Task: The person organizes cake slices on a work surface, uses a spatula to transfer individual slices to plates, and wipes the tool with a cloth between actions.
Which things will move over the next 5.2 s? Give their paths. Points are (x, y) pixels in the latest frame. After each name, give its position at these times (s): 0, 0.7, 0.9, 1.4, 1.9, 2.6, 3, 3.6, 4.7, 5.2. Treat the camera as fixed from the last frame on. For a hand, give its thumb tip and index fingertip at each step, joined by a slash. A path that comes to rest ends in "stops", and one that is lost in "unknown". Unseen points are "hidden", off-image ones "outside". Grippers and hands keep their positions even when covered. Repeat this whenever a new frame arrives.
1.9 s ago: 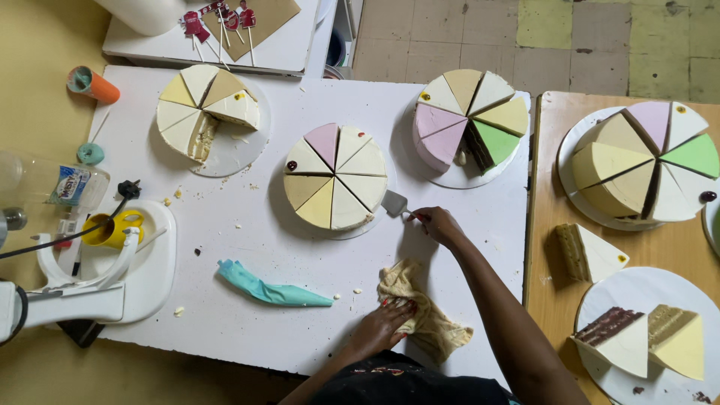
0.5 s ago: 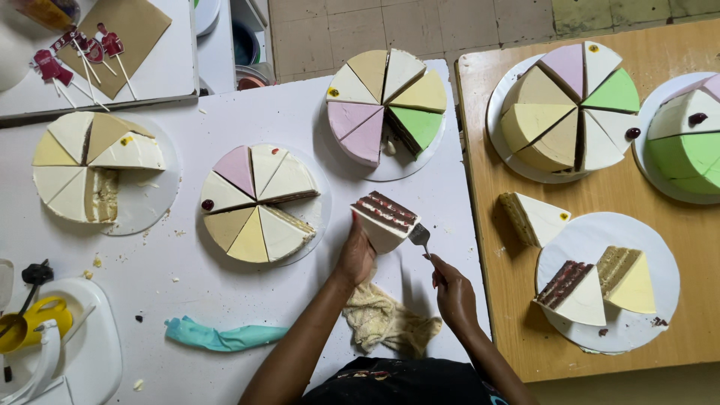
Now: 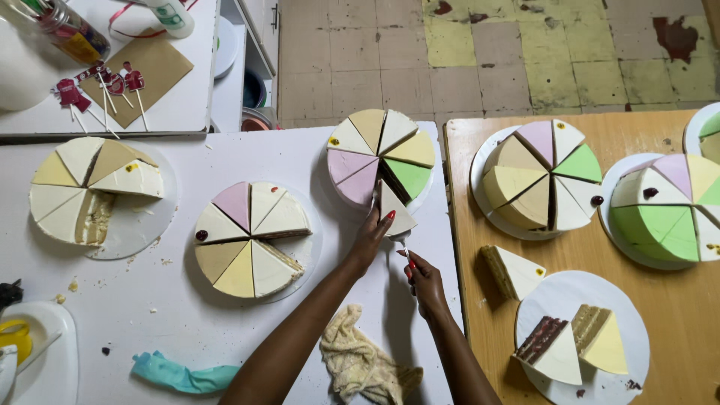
metal cake server: (403, 241) (394, 222) (395, 224) (402, 232) (398, 224) (421, 290) (420, 306) (416, 314) stops
white-frosted dark layer cake slice: (395, 211) (390, 191) (391, 191) (394, 194) (386, 190) stops
left hand: (390, 215)/(381, 197) (379, 237)/(379, 224) (378, 228)/(379, 218) (385, 224)/(389, 224) (381, 220)/(382, 224) (378, 256)/(379, 254) (337, 355)/(349, 343) (263, 324)/(258, 315) (176, 250)/(192, 237) (161, 348)/(175, 333)
right hand: (412, 272)/(401, 252) (406, 248)/(397, 234) (406, 249)/(397, 235) (414, 259)/(406, 244) (412, 251)/(403, 237) (437, 331)/(424, 319) (431, 343)/(432, 329) (391, 345)/(383, 338) (351, 293)/(347, 281) (394, 386)/(418, 378)

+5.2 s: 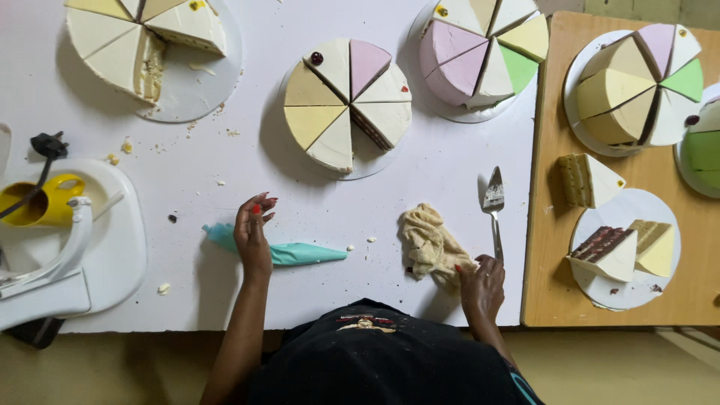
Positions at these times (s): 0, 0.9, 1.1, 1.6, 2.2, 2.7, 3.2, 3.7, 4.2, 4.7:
beige cloth: (433, 245) (435, 253) (426, 250) (382, 225) (380, 217) (390, 228) (409, 250) (413, 263) (413, 263) (422, 252)
teal piping bag: (281, 252) (281, 252) (281, 252) (281, 252) (281, 252) (275, 252) (303, 264) (369, 190) (362, 168) (334, 252)
left hand: (254, 206)/(262, 194) (259, 195)/(275, 185) (262, 195)/(276, 186) (282, 196)/(295, 187) (282, 198)/(293, 189) (272, 268)/(272, 237) (304, 271)/(302, 271) (379, 224)/(368, 209) (369, 205)/(363, 196) (312, 270)/(316, 248)
right hand: (456, 267)/(479, 262) (459, 271)/(467, 270) (450, 258)/(457, 253) (382, 185)/(385, 180) (372, 174)/(365, 168) (381, 197)/(372, 195) (425, 226)/(431, 229) (359, 189)/(359, 185) (353, 166)/(355, 169) (450, 221)/(447, 213)

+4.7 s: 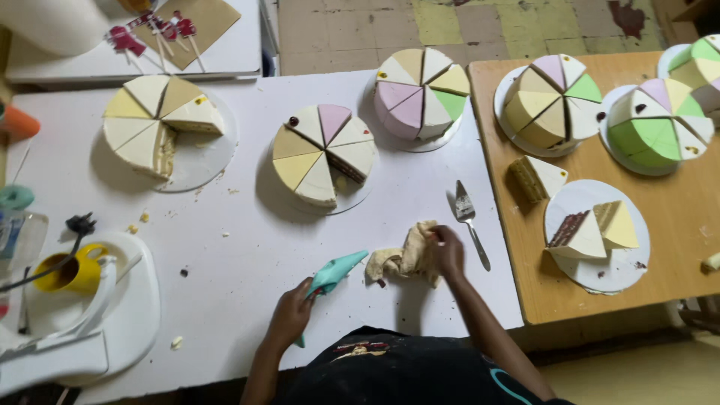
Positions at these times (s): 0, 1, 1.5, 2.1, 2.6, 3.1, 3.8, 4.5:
metal cake server: (467, 216) (457, 246) (465, 252) (465, 267) (525, 300) (492, 290) (384, 276) (375, 294)
beige cloth: (407, 255) (417, 261) (410, 277) (375, 275) (484, 230) (398, 276) (346, 281) (347, 265)
teal piping bag: (333, 273) (227, 297) stops
left hand: (316, 293)/(316, 275) (385, 275)/(372, 260) (355, 274)/(355, 280) (403, 291)/(385, 267) (500, 255)/(507, 238) (401, 300)/(410, 283) (314, 292)/(310, 286) (358, 301)/(365, 278)
right hand: (432, 235)/(428, 229) (466, 290)/(457, 276) (480, 289)/(470, 289) (483, 303)/(473, 301) (525, 338)/(517, 340) (499, 328)/(490, 327) (414, 300)/(403, 302) (396, 297)/(400, 309)

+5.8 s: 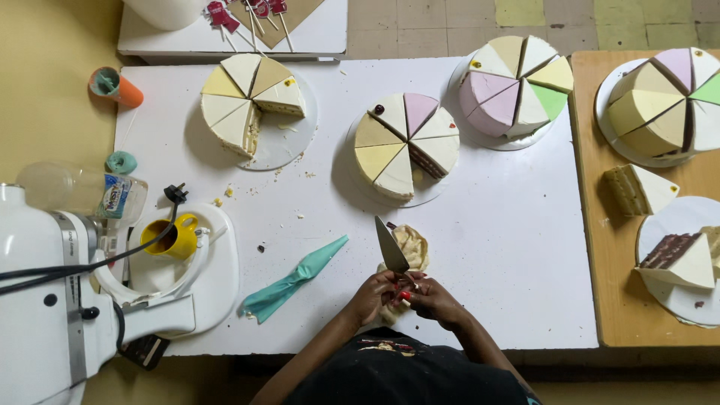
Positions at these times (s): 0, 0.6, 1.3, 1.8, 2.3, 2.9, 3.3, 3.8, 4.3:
metal cake server: (395, 256) (533, 284) (650, 291) outside outside outside outside outside outside
beige cloth: (408, 250) (401, 265) (405, 268) (389, 270) stops
left hand: (396, 288)/(408, 274) (410, 272)/(408, 262) (420, 266)/(415, 260) (472, 274)/(469, 257) (530, 277)/(530, 255) (558, 282)/(557, 261) (538, 289)/(529, 267) (544, 290)/(545, 267) (615, 277)/(594, 251)
right hand: (402, 290)/(405, 299) (532, 319)/(515, 324) (652, 329)/(624, 315) outside outside outside outside outside outside

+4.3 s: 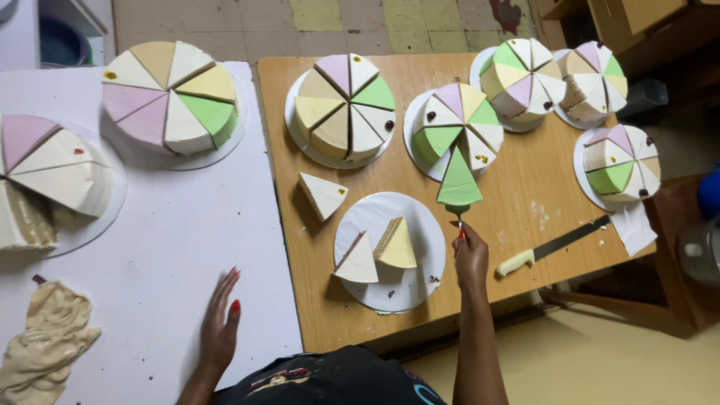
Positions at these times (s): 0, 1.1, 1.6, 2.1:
metal cake server: (458, 210) (125, 283) (92, 257) (82, 242)
green-frosted cake slice: (458, 182) (43, 281) (25, 234) (46, 212)
left hand: (238, 303)/(239, 275) outside/(22, 268) (10, 285)/(13, 260) (41, 277)/(65, 258)
right hand: (462, 241)/(448, 222) (152, 310)/(137, 299) (116, 279)/(101, 270) (107, 262)/(93, 254)

